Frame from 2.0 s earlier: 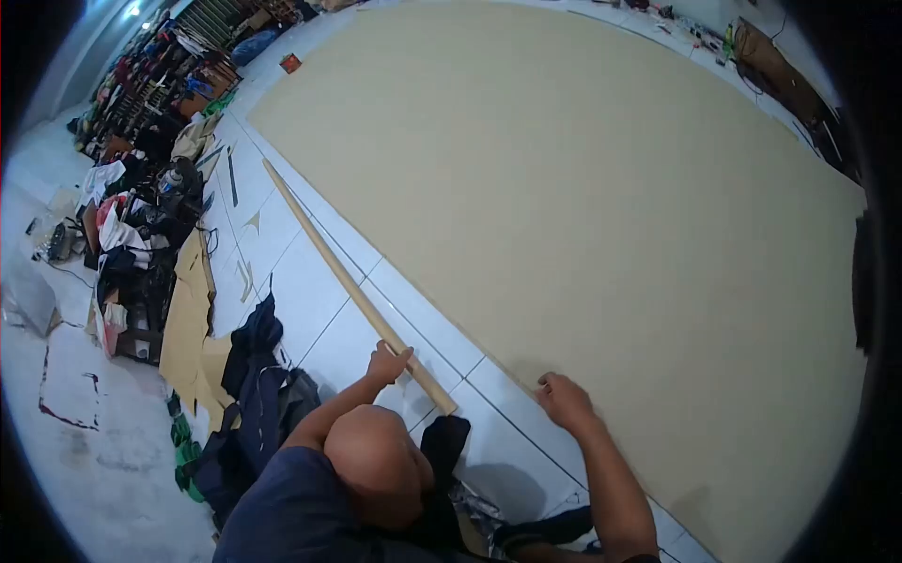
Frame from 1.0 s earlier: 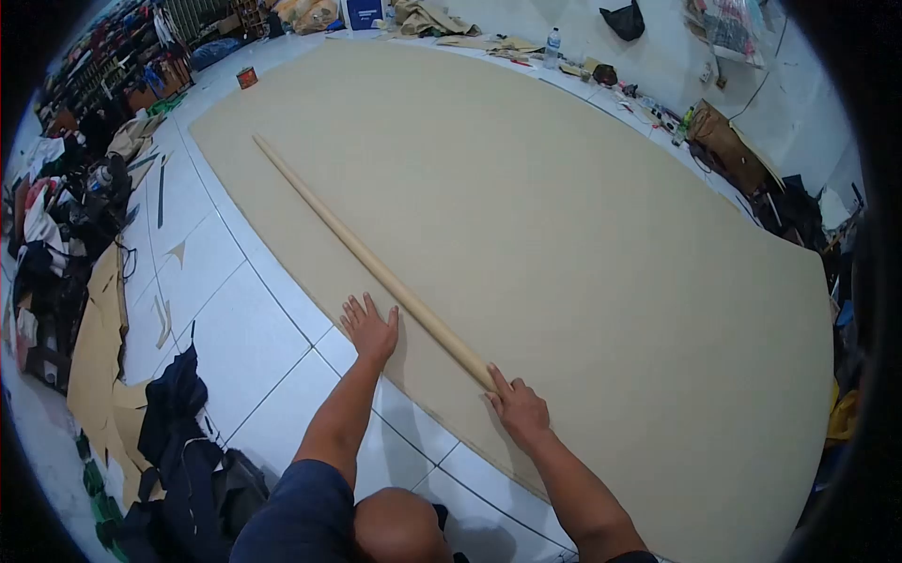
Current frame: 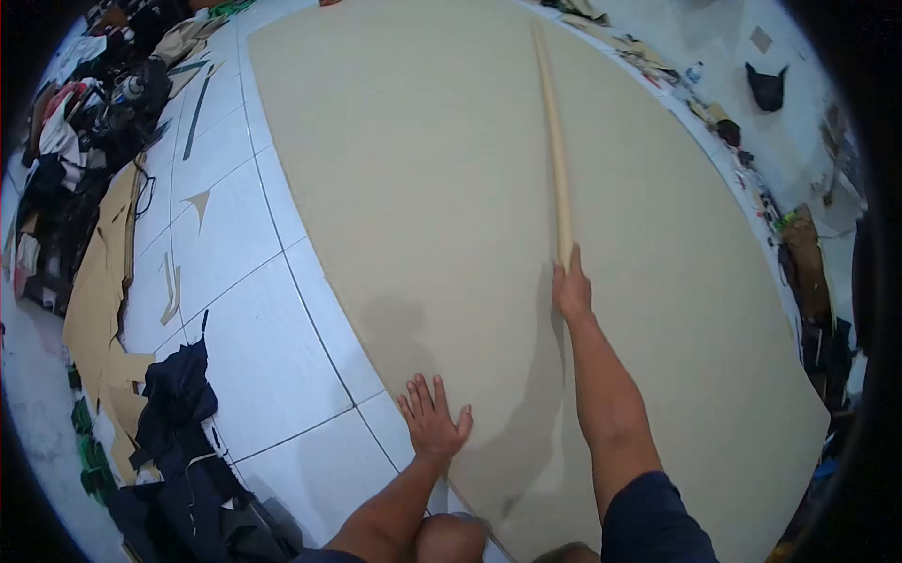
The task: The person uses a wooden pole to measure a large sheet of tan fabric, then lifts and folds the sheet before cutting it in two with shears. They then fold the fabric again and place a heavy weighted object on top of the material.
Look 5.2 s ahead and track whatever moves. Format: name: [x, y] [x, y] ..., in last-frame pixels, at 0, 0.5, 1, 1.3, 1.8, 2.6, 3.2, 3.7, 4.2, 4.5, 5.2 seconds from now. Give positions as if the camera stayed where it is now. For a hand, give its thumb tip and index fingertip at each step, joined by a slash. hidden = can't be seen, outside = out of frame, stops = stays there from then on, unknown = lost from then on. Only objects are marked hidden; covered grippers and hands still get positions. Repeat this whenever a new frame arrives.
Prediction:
long tan pole: [560, 169] [316, 166] [480, 155] [628, 296] [693, 496] [580, 448] [346, 437] [336, 427] stops
large tan fabric sheet: [521, 253] [521, 253] [521, 253] [521, 253] [521, 253] [521, 253] [521, 253] [521, 253] [663, 521] [663, 522] [640, 445]
left hand: [466, 411]/[435, 379] [466, 409]/[436, 381] [465, 410]/[435, 378] [465, 413]/[437, 383] [469, 411]/[442, 384] [462, 497]/[437, 468] [392, 494]/[349, 470] outside [488, 488]/[463, 471] [498, 507]/[472, 498] [504, 519]/[479, 506]
right hand: [560, 262]/[578, 245] [360, 217]/[365, 194] [497, 249]/[513, 229] [590, 457]/[613, 442] outside outside outside outside outside outside outside

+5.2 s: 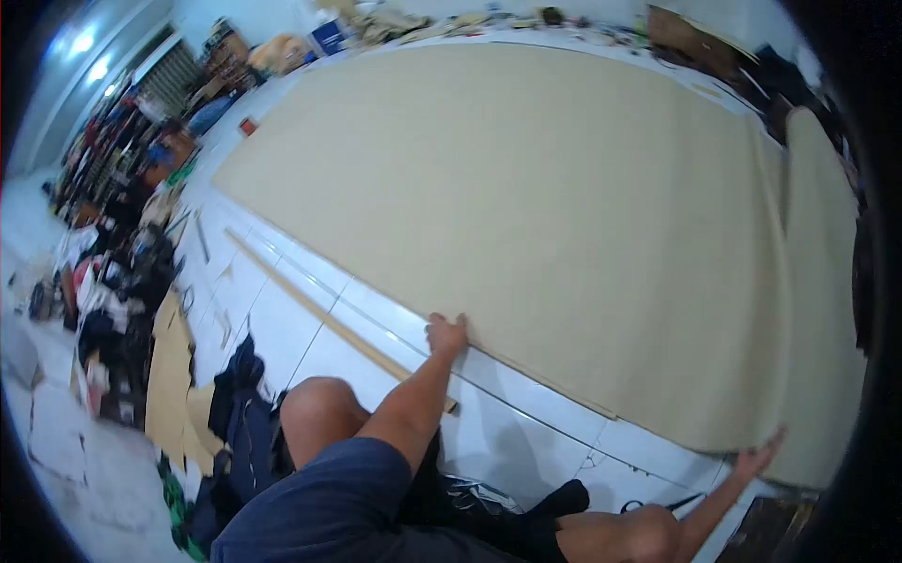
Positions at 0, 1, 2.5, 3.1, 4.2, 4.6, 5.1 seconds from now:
long tan pole: [333, 324] [333, 324] [333, 324] [333, 324] [416, 219] [624, 230] [629, 214]
large tan fabric sheet: [550, 211] [584, 256] [527, 199] stops
left hand: [463, 317]/[440, 319] [418, 284]/[419, 298] [487, 333]/[472, 303] [387, 295]/[369, 288] [391, 264]/[368, 254] stops
right hand: [772, 431]/[770, 422] [790, 371]/[786, 364] [662, 402]/[688, 391] [651, 420]/[671, 405] [455, 275]/[460, 252] [607, 360]/[630, 342] [607, 333]/[629, 321]

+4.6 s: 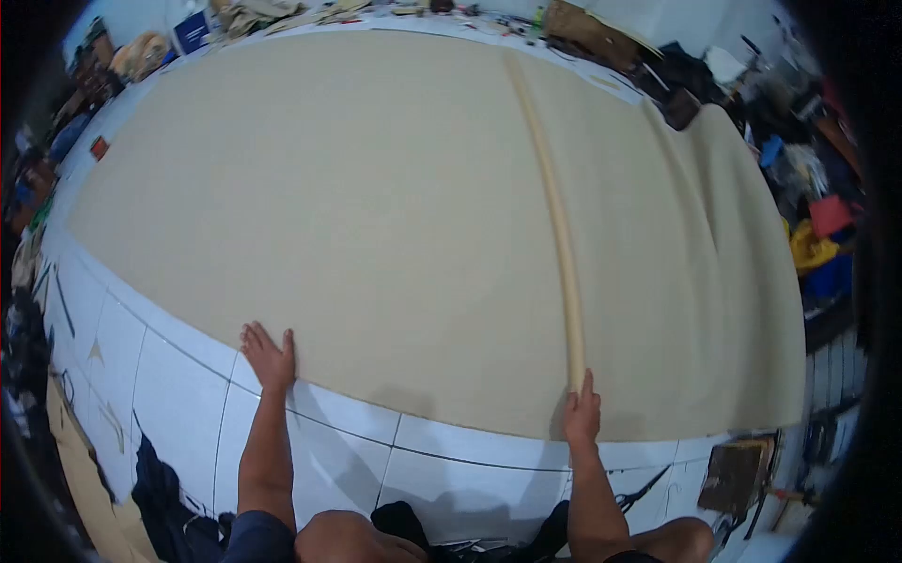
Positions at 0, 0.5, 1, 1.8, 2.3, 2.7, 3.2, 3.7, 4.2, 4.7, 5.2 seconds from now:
long tan pole: [567, 253] [581, 240] [269, 205] [199, 352] [272, 421] stops
black shears: [637, 494] [637, 494] [637, 494] [637, 494] [637, 494] [646, 492] [640, 489] [578, 489] [589, 475] [583, 469] [579, 465]
left hand: [288, 334]/[252, 324] [286, 328]/[249, 322] [288, 325]/[252, 319] [274, 395]/[278, 388] [293, 416]/[260, 386] [533, 438]/[544, 400] [577, 445]/[584, 428] [578, 442]/[580, 440] stops
right hand: [572, 395]/[591, 371] [567, 369]/[587, 352] [307, 270]/[312, 243] [344, 438]/[326, 400] [658, 417]/[660, 410] [616, 507]/[626, 505] [618, 505]/[620, 505] [571, 517]/[565, 522] [579, 497]/[571, 507] [572, 493]/[567, 503] [566, 490]/[561, 500]

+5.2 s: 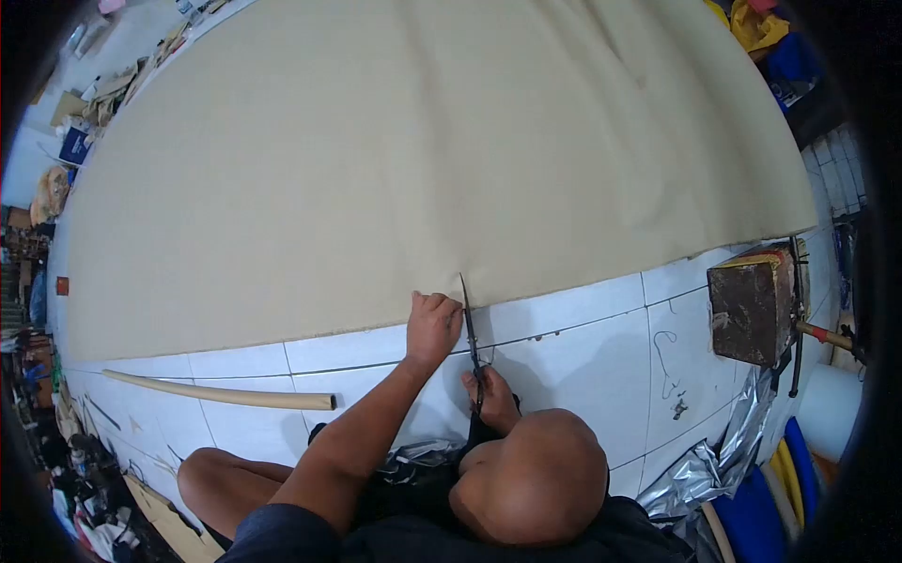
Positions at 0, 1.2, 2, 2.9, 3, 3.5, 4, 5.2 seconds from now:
black shears: [472, 342] [464, 281] [454, 241] [444, 192] [442, 188] [430, 152] [418, 103] [410, 66]
left hand: [457, 311]/[458, 308] [449, 345]/[449, 313] [449, 353]/[449, 311] [464, 351]/[459, 300] [470, 349]/[471, 296] [462, 339]/[469, 303] [461, 341]/[470, 305] [432, 153]/[400, 125]
right hand: [464, 376]/[471, 388] [454, 305]/[463, 326] [443, 261]/[458, 289] [435, 213]/[448, 243] [433, 213]/[448, 238] [425, 177]/[436, 202] [417, 123]/[427, 149] [408, 88]/[416, 109]

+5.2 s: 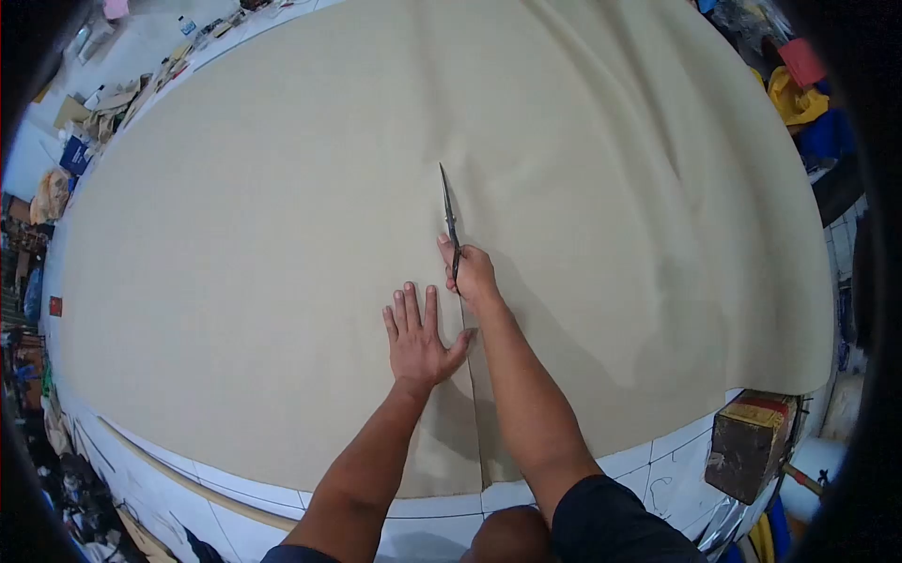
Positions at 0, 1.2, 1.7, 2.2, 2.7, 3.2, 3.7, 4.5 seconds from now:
black shears: [451, 228] [437, 126] [429, 86] [433, 90] [431, 71] [430, 65] [425, 48] [416, 13]
left hand: [465, 333]/[428, 290] [468, 345]/[432, 302] [467, 347]/[434, 305] [409, 114]/[386, 99] [417, 97]/[394, 82] [418, 99]/[395, 84] stops
right hand: [441, 237]/[449, 266] [426, 139]/[436, 165] [421, 88]/[431, 113] [425, 96]/[435, 122] [426, 77]/[431, 100] [422, 74]/[431, 90] [417, 52]/[424, 74] [410, 16]/[419, 31]

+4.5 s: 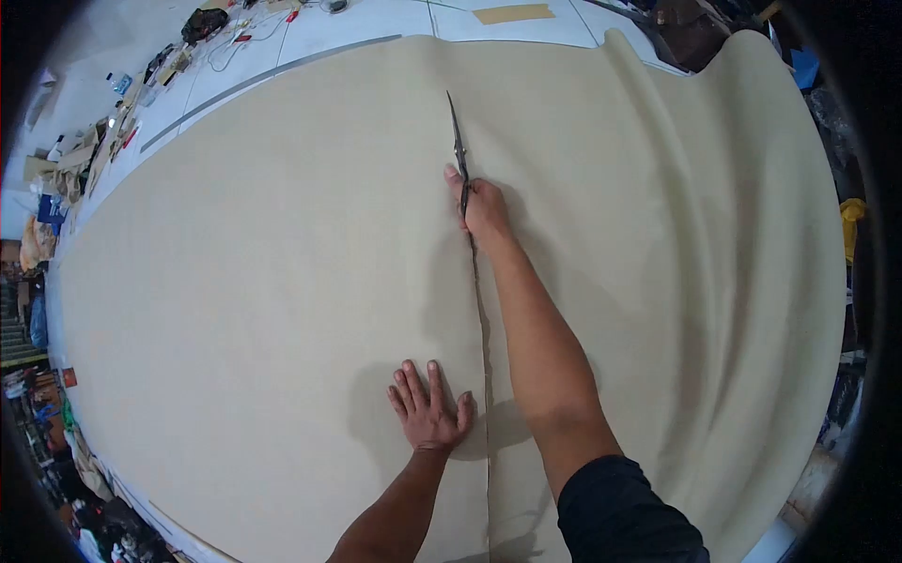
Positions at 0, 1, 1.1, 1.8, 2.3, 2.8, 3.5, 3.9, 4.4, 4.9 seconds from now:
large tan fabric sheet: [437, 296] [437, 296] [437, 296] [437, 296] [437, 296] [437, 296] [437, 296] [437, 296] [437, 296] [703, 561]
black shears: [459, 153] [428, 79] [430, 73] [444, 62] [536, 306] outside outside outside outside outside
left hand: [466, 394]/[430, 362] [465, 401]/[430, 368] [465, 399]/[431, 366] [465, 395]/[430, 363] [464, 396]/[429, 364] [443, 387]/[420, 355] outside outside outside outside
right hand: [449, 167]/[465, 199] [433, 98]/[449, 128] [430, 87]/[447, 117] [440, 72]/[452, 103] [519, 274]/[530, 286] outside outside outside outside outside

